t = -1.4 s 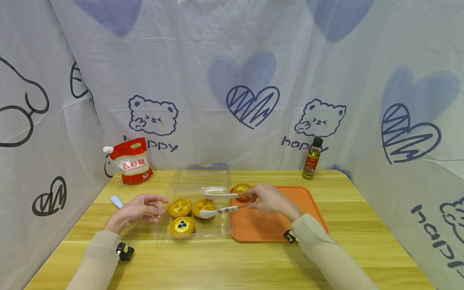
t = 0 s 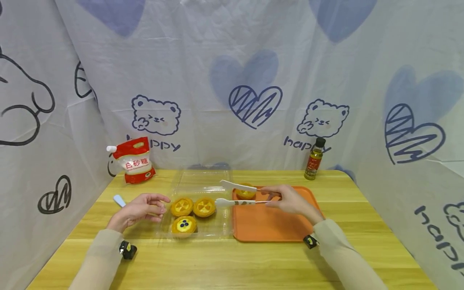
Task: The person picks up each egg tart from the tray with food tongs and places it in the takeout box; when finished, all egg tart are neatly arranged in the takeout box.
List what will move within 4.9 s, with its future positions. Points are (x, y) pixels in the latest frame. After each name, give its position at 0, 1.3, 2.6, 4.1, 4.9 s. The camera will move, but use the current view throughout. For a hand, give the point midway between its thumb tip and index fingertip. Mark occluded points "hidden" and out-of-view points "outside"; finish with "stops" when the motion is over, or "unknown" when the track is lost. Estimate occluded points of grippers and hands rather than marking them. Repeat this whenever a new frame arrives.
white-tipped food tongs: (252, 196) (272, 191) (271, 193) (264, 191) (248, 203)
egg tart with yellow fruit: (245, 193) (245, 193) (245, 191) (235, 188) (217, 211)
right hand: (259, 195) (278, 191) (276, 192) (272, 189) (256, 199)

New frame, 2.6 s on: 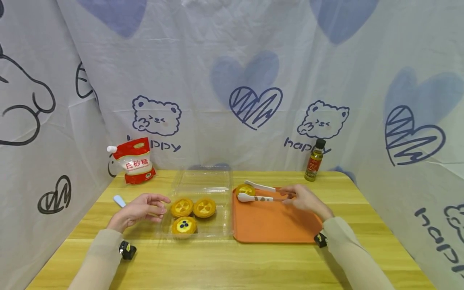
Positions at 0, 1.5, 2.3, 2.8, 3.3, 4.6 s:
white-tipped food tongs: (271, 194) (264, 192) (248, 204) (243, 207) (238, 206) (237, 205)
egg tart with yellow fruit: (245, 192) (235, 188) (217, 211) (216, 218) (214, 221) (212, 224)
right hand: (276, 193) (272, 190) (256, 200) (251, 199) (248, 197) (247, 196)

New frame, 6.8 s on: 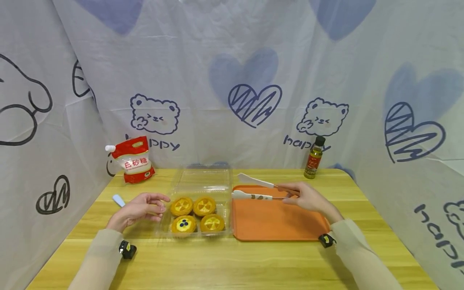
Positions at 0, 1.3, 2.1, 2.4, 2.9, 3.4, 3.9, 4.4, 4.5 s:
white-tipped food tongs: (268, 191) (294, 194) (313, 194) (320, 196) (331, 199) (334, 206) (335, 210) stops
right hand: (275, 190) (299, 202) (317, 202) (324, 204) (332, 204) (335, 209) (336, 214) stops

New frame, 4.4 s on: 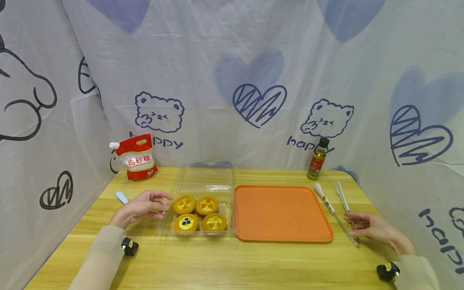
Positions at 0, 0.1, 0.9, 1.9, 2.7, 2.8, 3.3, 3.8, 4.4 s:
left hand: (171, 200) (171, 200) (171, 200) (171, 200) (173, 187) (173, 185) (175, 180) (177, 179) (179, 178)
right hand: (340, 219) (340, 219) (340, 217) (310, 203) (269, 198) (264, 197) (245, 189) (237, 184) (235, 183)

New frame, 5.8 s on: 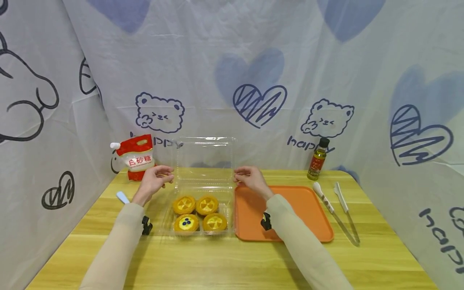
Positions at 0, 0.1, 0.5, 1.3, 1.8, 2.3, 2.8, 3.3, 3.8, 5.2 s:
left hand: (176, 172) (175, 172) (174, 173) (173, 174) (174, 175) (173, 175) (172, 180) (172, 184) (170, 192) (169, 203)
right hand: (233, 173) (233, 173) (233, 173) (233, 174) (233, 175) (234, 176) (233, 181) (233, 185) (233, 193) (232, 203)

